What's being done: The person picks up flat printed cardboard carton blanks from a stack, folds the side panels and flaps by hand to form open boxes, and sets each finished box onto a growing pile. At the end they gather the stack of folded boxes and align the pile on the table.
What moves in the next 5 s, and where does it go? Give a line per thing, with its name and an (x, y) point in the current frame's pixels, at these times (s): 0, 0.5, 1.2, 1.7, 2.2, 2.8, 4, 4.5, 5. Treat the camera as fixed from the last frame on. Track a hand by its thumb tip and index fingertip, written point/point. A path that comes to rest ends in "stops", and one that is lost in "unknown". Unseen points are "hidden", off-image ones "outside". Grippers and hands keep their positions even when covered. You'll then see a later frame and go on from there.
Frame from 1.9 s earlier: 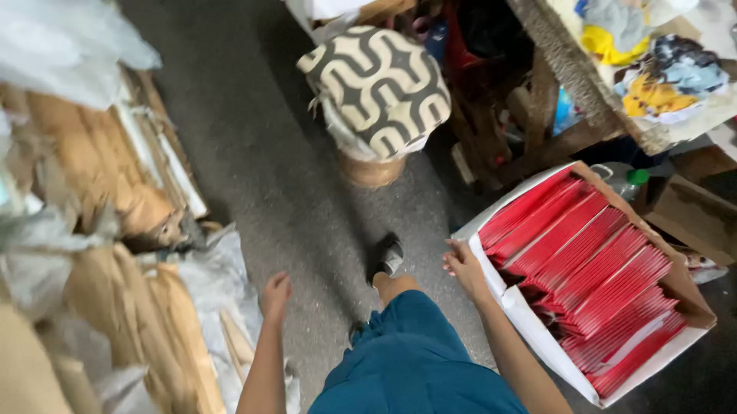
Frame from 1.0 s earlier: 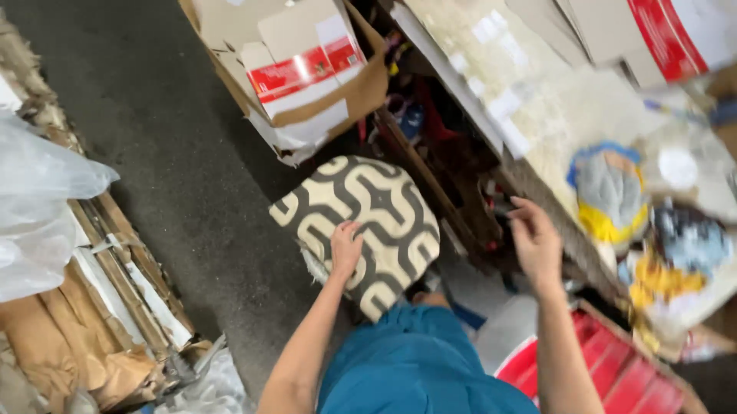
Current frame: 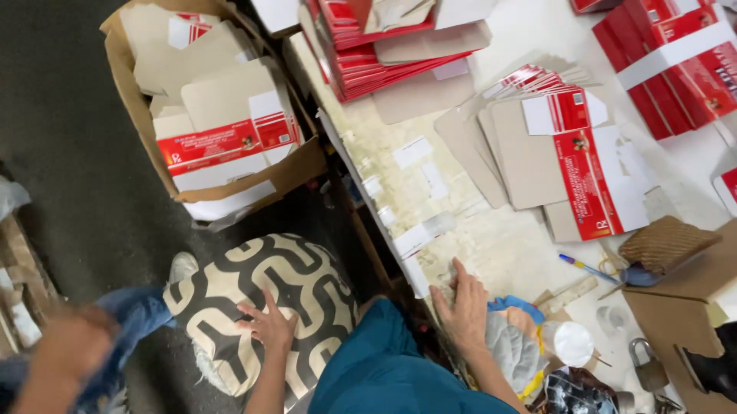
cream and red box weight with doodles: (397, 12) (397, 12) (397, 12) (397, 12) (397, 12) (397, 12) (376, 29) (383, 45) (396, 53)
plain white block weight: (463, 12) (463, 12) (463, 12) (463, 12) (463, 12) (463, 12) (459, 9) (464, 21) (475, 30)
tall stack of folded red cartons: (391, 58) (391, 58) (391, 58) (391, 58) (391, 58) (391, 58) (362, 86) (373, 109) (380, 111)
left hand: (298, 315)/(264, 287) (304, 222)/(298, 233) outside/(301, 18) outside outside outside (285, 36)/(303, 62) (306, 66)/(309, 63) (301, 60)/(304, 61)
right hand: (434, 290)/(458, 260) (424, 274)/(453, 244) outside outside unknown

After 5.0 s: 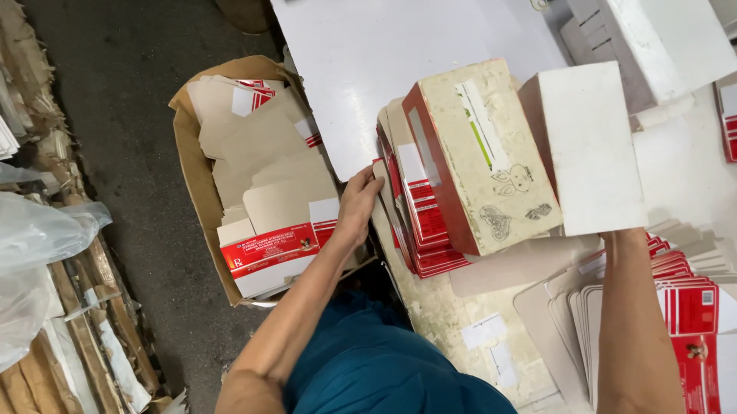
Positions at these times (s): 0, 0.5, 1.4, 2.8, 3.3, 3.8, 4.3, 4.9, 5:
cream and red box weight with doodles: (484, 159) (467, 135) (377, 15) outside (414, 3) (414, 3) (414, 3) hidden hidden
plain white block weight: (587, 149) (573, 142) (485, 16) (516, 2) outside outside hidden hidden hidden
tall stack of folded red cartons: (455, 219) (436, 198) (383, 112) (408, 96) (490, 107) stops
red and white printed carton blank: (694, 351) (694, 351) (694, 351) (694, 351) (694, 351) (694, 351) (684, 327) (694, 345) (690, 333)
left hand: (380, 177)/(381, 166) (386, 126)/(376, 127) (326, 36)/(312, 22) (362, 56)/(336, 15) (362, 33)/outside (427, 189)/(422, 160) (537, 337)/(557, 326) (530, 331)/(543, 329) (530, 329)/(541, 324)
right hand: (605, 162)/(592, 153) (588, 162)/(576, 152) (517, 33)/(546, 8) (374, 55)/outside (394, 60)/outside (681, 397)/outside (677, 376)/outside (726, 410)/outside outside

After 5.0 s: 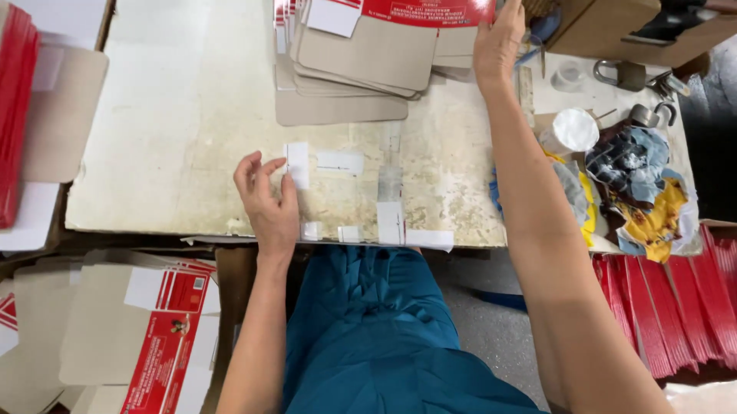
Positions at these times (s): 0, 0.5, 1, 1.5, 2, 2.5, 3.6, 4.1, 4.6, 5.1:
red and white printed carton blank: (389, 29) (436, 131) (422, 214) (378, 217) (388, 207) (402, 220) (393, 209) (382, 210) stops
left hand: (289, 179)/(287, 166) (300, 167)/(275, 136) (364, 171)/(339, 141) (301, 164)/(307, 146) (316, 194)/(294, 149) (350, 203)/(332, 163) (361, 210)/(321, 180) (362, 210)/(339, 166) (388, 142)/(391, 111) (383, 166)/(371, 154)
right hand: (486, 23)/outside (534, 140)/(595, 86) (518, 177)/(559, 127) (441, 170)/(475, 129) (454, 183)/(493, 128) (589, 164)/(577, 144) (413, 156)/(394, 139) (426, 172)/(439, 136) (421, 209)/(435, 112) (398, 227)/(383, 124)

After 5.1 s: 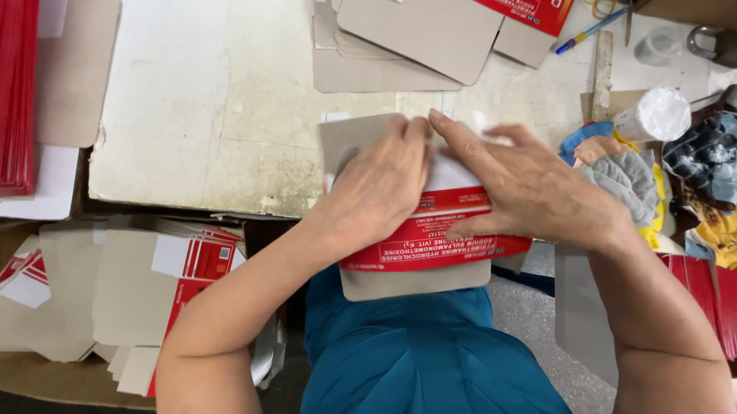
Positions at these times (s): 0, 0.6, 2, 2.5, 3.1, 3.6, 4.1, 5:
red and white printed carton blank: (428, 219) (455, 230) (400, 222) (490, 276) stops
red and white printed carton blank: (455, 25) (455, 25) (417, 181) (436, 191) (452, 202) (401, 199) (384, 190) (422, 189)
left hand: (433, 160)/(418, 143) (467, 209)/(457, 198) (368, 143)/(367, 127) (360, 151)/(349, 107) (368, 150)/(352, 115) (291, 137)/(339, 113) (261, 129)/(307, 128) (360, 149)/(340, 88)
right hand: (447, 235)/(441, 113) (461, 170)/(421, 95) (502, 211)/(501, 152) (552, 166)/(637, 121) (597, 145)/(664, 93) (486, 151)/(521, 97) (478, 155)/(534, 102) (495, 183)/(568, 100)

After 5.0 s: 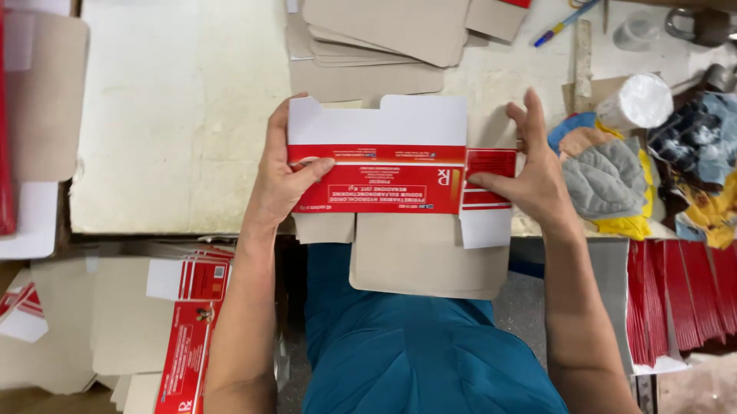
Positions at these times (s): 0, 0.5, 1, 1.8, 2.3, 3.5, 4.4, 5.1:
red and white printed carton blank: (469, 284) (469, 284) (469, 284) (469, 284) (469, 284) (469, 284) (420, 133) (410, 153)
red and white printed carton blank: (401, 193) (432, 199) (423, 199) (417, 199) (410, 200) (455, 215) (410, 188) (420, 195)
red and white printed carton blank: (412, 23) (412, 23) (412, 23) (412, 23) (412, 23) (412, 23) (412, 23) outside
left hand: (331, 160)/(304, 100) (370, 172)/(359, 133) (384, 204)/(336, 142) (382, 201)/(330, 170) (399, 138)/(413, 82) (469, 188)/(451, 178) (390, 154)/(383, 126) (411, 175)/(402, 136)
right hand: (473, 181)/(537, 92) (570, 164)/(591, 126) (551, 149)/(540, 131) (368, 156)/(330, 137) (491, 170)/(575, 128) (453, 160)/(429, 71) (478, 134)/(502, 88) (417, 47)/outside

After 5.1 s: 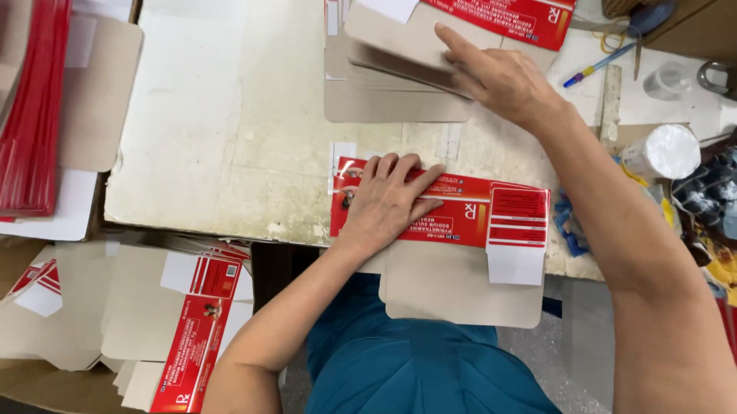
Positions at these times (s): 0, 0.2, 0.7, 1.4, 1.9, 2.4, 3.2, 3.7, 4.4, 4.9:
red and white printed carton blank: (443, 187) (448, 261) (382, 278) stops
red and white printed carton blank: (449, 230) (459, 273) (386, 286) stops
red and white printed carton blank: (461, 34) (446, 146) (515, 188) (501, 230) (460, 210) (446, 213) (458, 220) (464, 217) (455, 223) (443, 228)
left hand: (440, 207)/(436, 169) (438, 199)/(438, 162) (394, 187)/(394, 159) (378, 152)/(382, 153) (357, 142)/(372, 141) (364, 171)/(363, 164) (407, 228)/(383, 162) (411, 225)/(381, 162) (407, 224)/(370, 181) (407, 227)/(367, 183)
right hand: (459, 86)/(443, 29) (495, 224)/(463, 185) (657, 182)/outside (622, 197)/(686, 136) (551, 159)/(624, 100) (494, 193)/(556, 133) (677, 192)/(677, 149) (588, 181)/(584, 163) (490, 169)/(478, 141) (467, 177)/(446, 159)

